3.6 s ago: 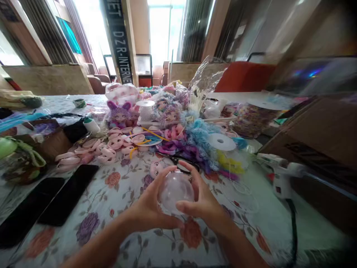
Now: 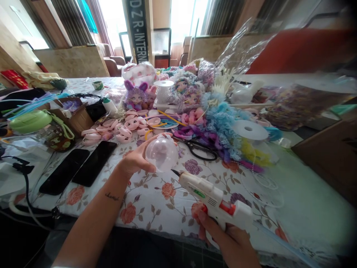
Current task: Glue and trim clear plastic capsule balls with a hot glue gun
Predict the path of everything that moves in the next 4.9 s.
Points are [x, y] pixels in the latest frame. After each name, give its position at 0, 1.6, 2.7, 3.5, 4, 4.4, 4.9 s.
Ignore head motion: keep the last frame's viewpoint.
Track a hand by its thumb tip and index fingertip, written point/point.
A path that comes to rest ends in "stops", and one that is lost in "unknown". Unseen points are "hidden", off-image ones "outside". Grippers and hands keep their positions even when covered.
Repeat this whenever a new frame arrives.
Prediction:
clear plastic capsule ball: [162, 153] [165, 159] stops
white hot glue gun: [215, 203] [217, 211] [216, 204] [216, 205] [217, 203] [218, 203] [218, 200]
left hand: [156, 171]/[170, 142] [159, 181]/[176, 140] [159, 175]/[176, 142] [158, 168]/[174, 144] [153, 162]/[169, 150] [156, 163]/[173, 150] [157, 164]/[174, 150]
right hand: [198, 206]/[197, 218] [202, 218]/[201, 231] [203, 211]/[205, 231] [202, 214]/[203, 230] [200, 214]/[204, 228] [202, 211]/[209, 231] [206, 208]/[210, 228]

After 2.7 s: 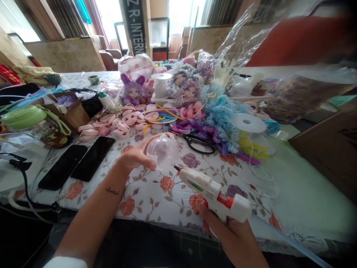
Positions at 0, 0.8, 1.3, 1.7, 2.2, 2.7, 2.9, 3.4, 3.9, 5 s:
white hot glue gun: [213, 195] [213, 196] [215, 194] [217, 194] [217, 191] [220, 191] [222, 191] [226, 189] [225, 188] [216, 204]
left hand: [157, 168]/[174, 136] [156, 162]/[172, 138] [151, 156]/[167, 143] [154, 156]/[171, 144] [154, 157]/[172, 144] [155, 157]/[172, 142] [156, 158]/[173, 144] [155, 157]/[169, 146] [155, 158]/[171, 144] [156, 156]/[173, 141]
right hand: [201, 202]/[202, 221] [199, 204]/[200, 219] [197, 204]/[202, 217] [199, 202]/[206, 220] [203, 199]/[207, 217] [204, 198]/[209, 215] [205, 198]/[212, 217] [205, 194]/[213, 215] [204, 194]/[212, 216] [200, 209]/[200, 224]

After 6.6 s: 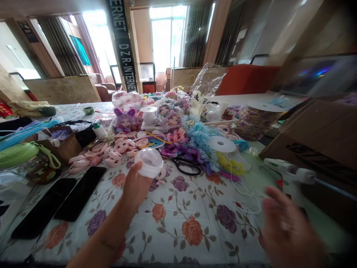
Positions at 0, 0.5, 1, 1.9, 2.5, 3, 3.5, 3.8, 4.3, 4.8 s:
clear plastic capsule ball: [149, 162] [155, 174] [163, 190] [165, 190] [166, 191] [166, 190] [163, 190] [158, 179] [175, 191] [177, 192]

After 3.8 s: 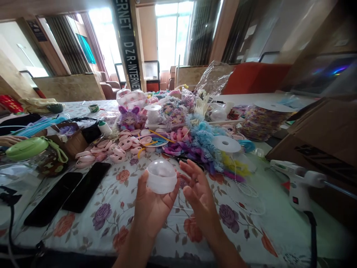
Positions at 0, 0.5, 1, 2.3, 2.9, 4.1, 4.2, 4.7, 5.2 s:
clear plastic capsule ball: [162, 176] [179, 188] [181, 190] [179, 190] [179, 189] [175, 180] [177, 181] [177, 183] [156, 163]
left hand: [149, 168]/[161, 162] [167, 175]/[178, 174] [170, 174]/[180, 175] [169, 173]/[178, 173] [169, 175]/[177, 174] [171, 170]/[178, 170] [171, 170]/[179, 171] [171, 173]/[181, 174] [141, 156]/[162, 151]
right hand: [186, 184]/[188, 160] [175, 194]/[164, 166] [179, 182]/[168, 173] [179, 182]/[168, 173] [190, 174]/[168, 170] [180, 182]/[171, 163] [192, 177]/[172, 164] [192, 182]/[174, 165] [177, 177]/[177, 155]

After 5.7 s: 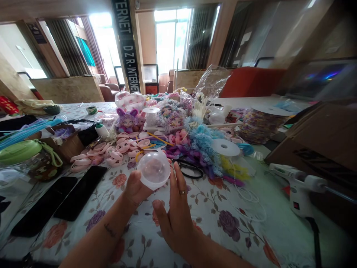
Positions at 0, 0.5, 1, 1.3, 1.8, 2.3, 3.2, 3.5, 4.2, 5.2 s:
clear plastic capsule ball: [154, 170] [157, 170] [151, 167] [152, 170] [151, 171] [153, 175] [168, 177] [170, 174] [165, 170] [163, 172]
left hand: [141, 168]/[159, 156] [150, 172]/[162, 157] [138, 165]/[153, 153] [138, 170]/[156, 159] [136, 174]/[158, 156] [135, 179]/[158, 156] [162, 196]/[172, 160] [163, 190]/[167, 156] [167, 170]/[162, 155] [167, 171]/[166, 157]
right hand: [156, 200]/[172, 168] [149, 198]/[170, 166] [162, 195]/[168, 167] [163, 199]/[170, 169] [166, 197]/[170, 168] [169, 208]/[171, 171] [159, 197]/[179, 165] [160, 191]/[178, 162] [163, 179]/[164, 162] [159, 181]/[162, 167]

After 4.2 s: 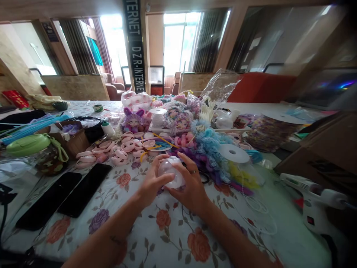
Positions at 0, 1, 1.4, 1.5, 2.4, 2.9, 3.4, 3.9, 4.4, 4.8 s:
left hand: [175, 173]/[170, 157] [174, 174]/[173, 160] [172, 176]/[171, 157] [174, 179]/[168, 160] [176, 183]/[178, 162] [174, 185]/[179, 165] [173, 181]/[178, 165] [177, 180]/[178, 161] [168, 169]/[176, 160] [182, 191]/[181, 165]
right hand: [169, 182]/[171, 165] [165, 184]/[170, 170] [182, 179]/[173, 172] [180, 175]/[177, 174] [181, 174]/[177, 163] [178, 180]/[177, 167] [177, 175]/[176, 167] [180, 173]/[177, 164] [185, 167]/[178, 163] [189, 169]/[173, 166]

